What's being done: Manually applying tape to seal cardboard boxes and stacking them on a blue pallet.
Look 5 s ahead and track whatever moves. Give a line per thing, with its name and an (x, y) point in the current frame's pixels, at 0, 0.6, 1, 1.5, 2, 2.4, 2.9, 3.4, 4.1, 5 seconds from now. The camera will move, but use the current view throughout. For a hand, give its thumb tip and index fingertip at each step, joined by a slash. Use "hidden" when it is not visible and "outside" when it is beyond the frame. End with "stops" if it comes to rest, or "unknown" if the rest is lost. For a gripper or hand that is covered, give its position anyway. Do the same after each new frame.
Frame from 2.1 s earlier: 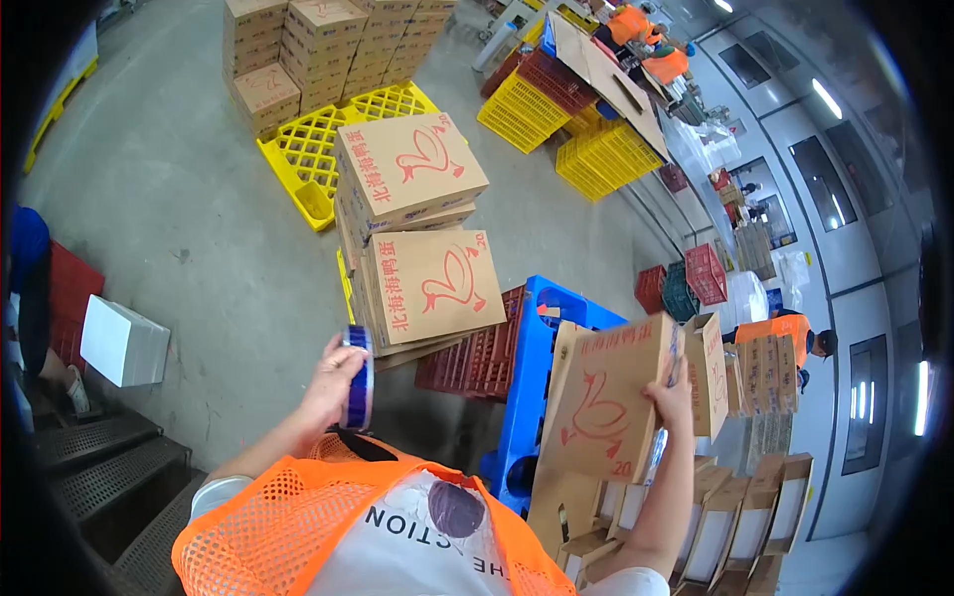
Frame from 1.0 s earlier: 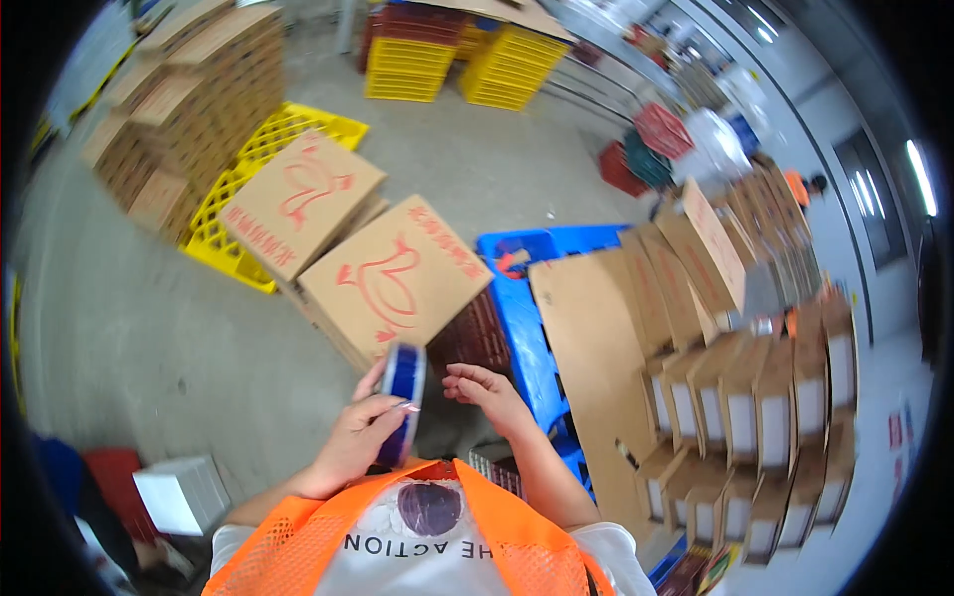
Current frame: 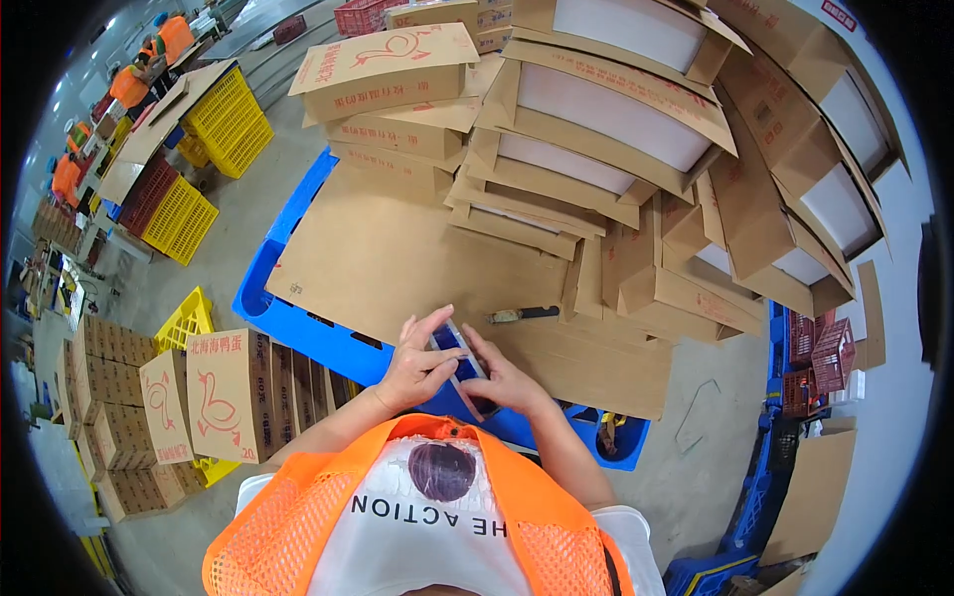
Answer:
roll of clear tape with blue print: (464, 370) (459, 367) (491, 369) (634, 416) (868, 142) (799, 216) (758, 177) (788, 179) (796, 194) (370, 245)
cardboard box with red duck print: (626, 30) (626, 30) (626, 30) outside outside outside outside outside outside (408, 263)
left hand: (451, 366)/(461, 356) (442, 340)/(453, 304) (435, 13)/(445, 31) outside (675, 23)/(674, 47) outside outside outside outside (417, 357)/(441, 365)
right hand: (461, 386)/(462, 330) (469, 383)/(464, 377) (502, 393)/(497, 387) (648, 486)/(652, 476) unknown

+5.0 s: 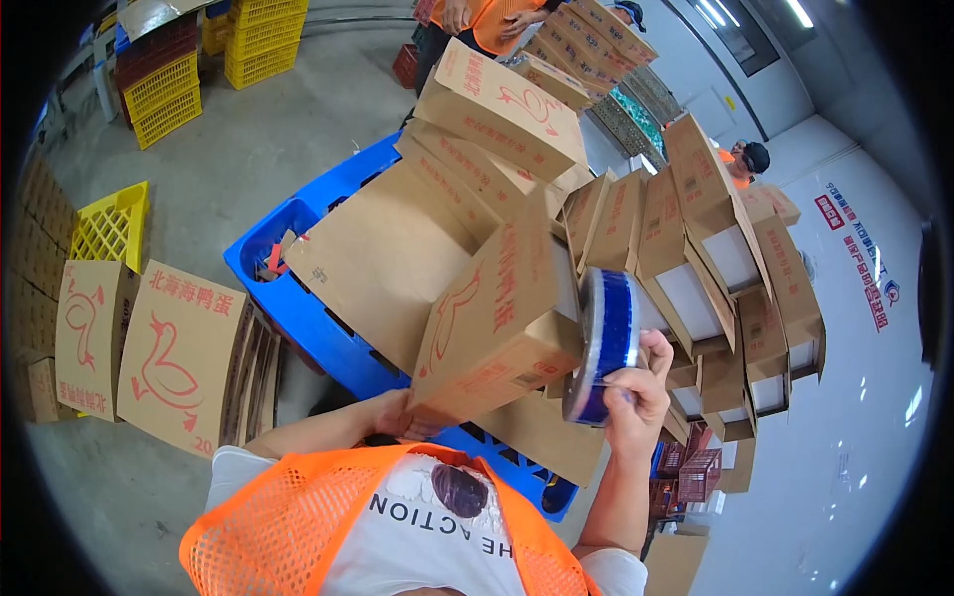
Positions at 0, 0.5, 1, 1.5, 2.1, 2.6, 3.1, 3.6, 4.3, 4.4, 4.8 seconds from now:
roll of clear tape with blue print: (604, 347) (566, 403) (579, 411) (616, 434) (681, 452) (648, 399) (627, 371) (609, 345) (627, 380) (637, 391) (638, 398)
cardboard box with red duck print: (495, 320) (485, 345) (497, 352) (500, 345) (510, 359) (516, 378) (504, 376) stops
left hand: (425, 390)/(443, 404) (473, 311)/(477, 262) (545, 353)/(567, 324) (469, 386)/(548, 358) (521, 409)/(569, 358) (497, 388)/(535, 332) (623, 344)/(607, 306) (630, 282)/(604, 308) (527, 278)/(512, 296) (523, 277)/(509, 295) (446, 257)/(435, 276)
right hand: (606, 390)/(608, 385) (577, 436)/(577, 428) (584, 445)/(584, 439) (646, 465)/(643, 463) (720, 496)/(715, 496) (707, 443)/(704, 438) (667, 341)/(655, 337) (664, 390)/(631, 282) (698, 389)/(652, 330) (697, 412)/(654, 344) (695, 428)/(654, 349)

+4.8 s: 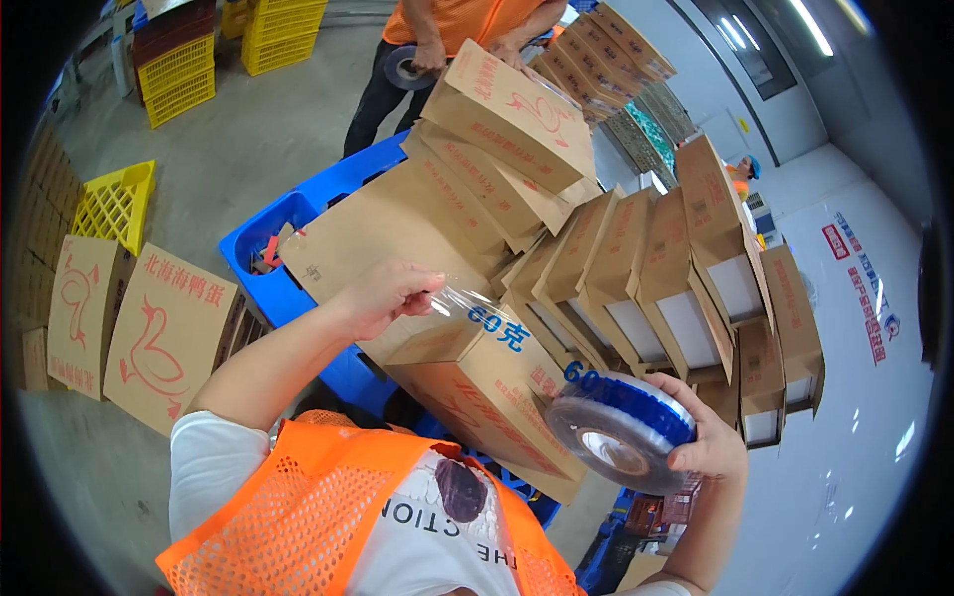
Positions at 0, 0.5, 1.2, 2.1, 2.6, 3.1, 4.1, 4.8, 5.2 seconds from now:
roll of clear tape with blue print: (623, 432) (613, 415) (613, 416) (652, 478) (583, 493) (571, 484) (623, 426) (612, 442) (623, 443)
cardboard box with red duck print: (486, 390) (486, 390) (493, 391) (536, 409) (539, 412) (515, 389) (517, 371) (456, 350) (477, 366)
left hand: (436, 268)/(422, 287) (423, 295)/(408, 309) (486, 367)/(489, 308) (488, 409)/(565, 325) (474, 408)/(543, 327) (531, 490)/(589, 449) (441, 357)/(473, 246) (374, 292)/(376, 234) (469, 412)/(538, 333)
right hand: (679, 471)/(646, 380) (671, 440)/(646, 365) (671, 473)/(640, 375) (680, 498)/(654, 453) (589, 468)/(571, 468) (572, 457)/(557, 452) (658, 467)/(626, 384) (609, 458)/(592, 407) (609, 457)/(595, 407)

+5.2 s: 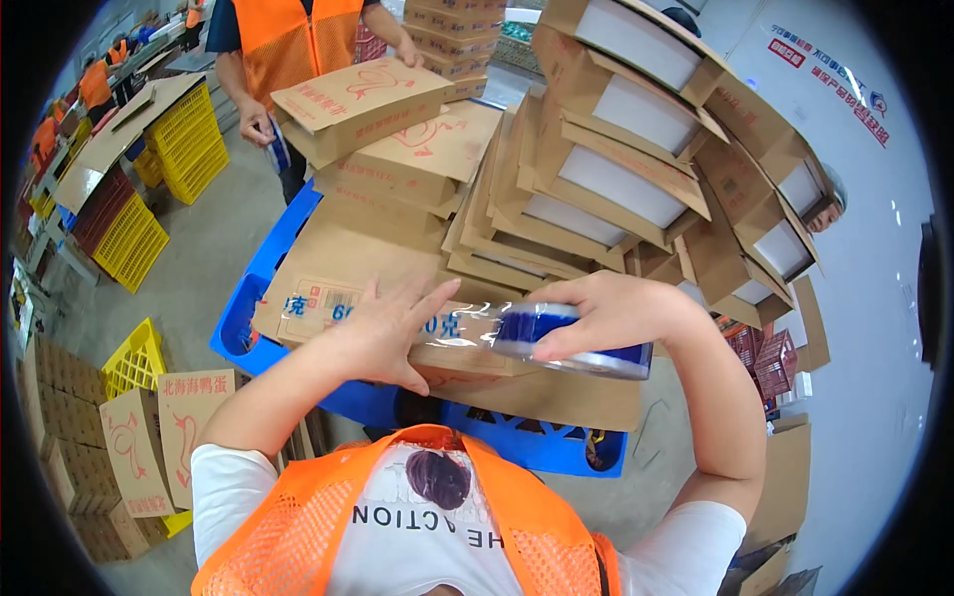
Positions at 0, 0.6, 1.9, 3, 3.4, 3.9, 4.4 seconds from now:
roll of clear tape with blue print: (572, 340) (587, 372) (580, 358) (523, 389) (515, 400) (636, 338) (504, 257)
cardboard box with red duck print: (402, 331) (419, 337) (416, 398) (374, 328) (372, 338) (504, 326) (436, 300)
left hand: (419, 376)/(439, 273) (472, 328)/(489, 271) (544, 320)/(523, 347) (441, 389)/(496, 333) (449, 408)/(478, 360) (488, 364)/(502, 270) (385, 322)/(378, 211)
right hand: (539, 361)/(534, 315) (549, 392)/(558, 339) (555, 379)/(545, 360) (488, 372)/(488, 368) (501, 404)/(487, 376) (684, 371)/(619, 295) (588, 289)/(517, 203)

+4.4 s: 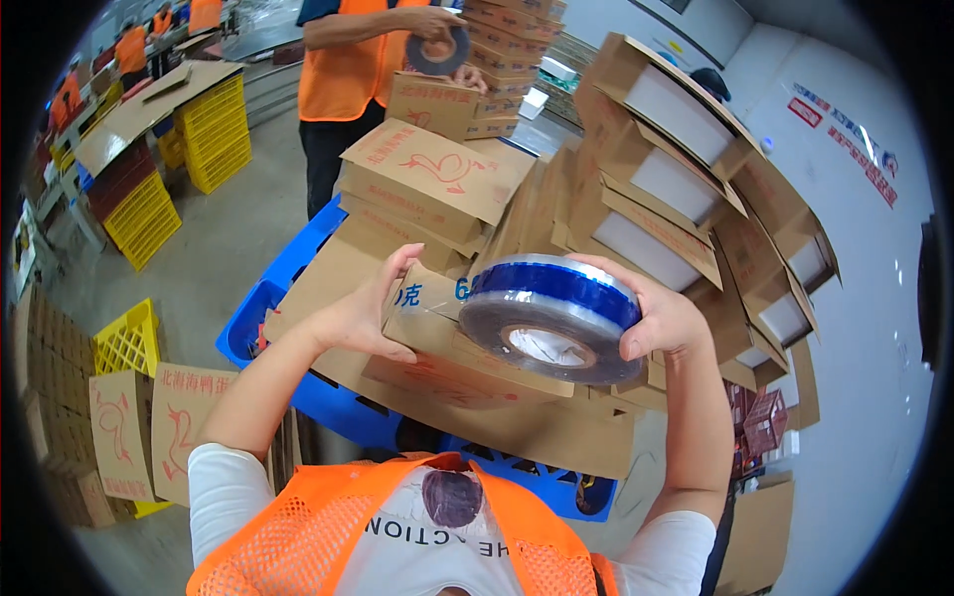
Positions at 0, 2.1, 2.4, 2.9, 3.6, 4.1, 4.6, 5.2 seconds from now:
roll of clear tape with blue print: (552, 319) (575, 397) (562, 396) (639, 366) (516, 324) (596, 373) (561, 413) (491, 454)
cardboard box with red duck print: (465, 343) (451, 331) (450, 327) (527, 345) (424, 345) (436, 348) (439, 343) (431, 315)
left hand: (412, 356)/(420, 247) (538, 417)/(576, 357) (518, 384)/(566, 311) (494, 363)/(502, 239) (354, 317)/(340, 279) (360, 315)/(348, 281) (358, 314)/(345, 280) (473, 396)/(471, 348)
right hand: (629, 360)/(564, 266) (549, 369)/(537, 369) (549, 361)/(539, 371) (703, 412)/(648, 326) (539, 331)/(509, 280) (597, 352)/(579, 343) (548, 376)/(543, 393) (489, 414)/(479, 411)

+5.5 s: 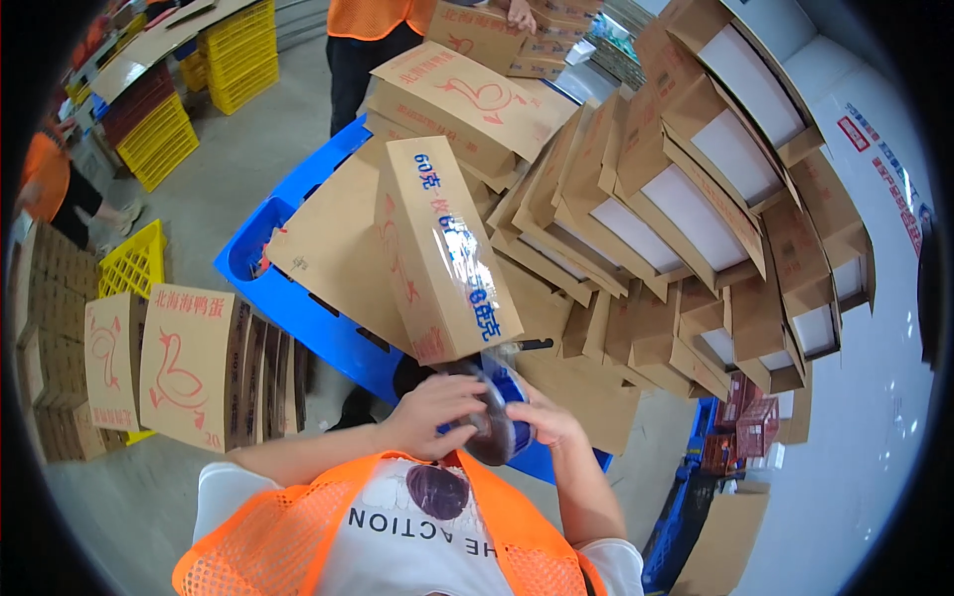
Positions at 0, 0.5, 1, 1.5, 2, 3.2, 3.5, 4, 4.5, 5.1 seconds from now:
roll of clear tape with blue print: (489, 414) (468, 408) (473, 415) (472, 403) (466, 415) (261, 506) (191, 519) (230, 586) (185, 542) (379, 397)
cardboard box with red duck print: (444, 250) (444, 250) (444, 250) (444, 250) (444, 250) (435, 270) (251, 278) (80, 336) (102, 352) (102, 352)
small black-handled knife: (526, 346) (526, 346) (513, 330) (495, 358) (532, 342) (541, 357) stops
left hand: (463, 433)/(478, 400) (474, 388)/(454, 359) (468, 377)/(475, 374) (468, 366)/(474, 362) (463, 395)/(471, 396) (240, 496)/(247, 485) (182, 516)/(179, 503) (223, 590)/(219, 580) (189, 549)/(188, 540) (369, 397)/(377, 382)
right hand: (500, 401)/(485, 366) (489, 360)/(469, 364) (519, 343)/(514, 336) (516, 364)/(515, 359) (534, 331)/(529, 316) (443, 223)/(463, 153) (270, 208)/(272, 100) (83, 291)/(94, 273) (158, 432)/(148, 394) (385, 411)/(384, 348)

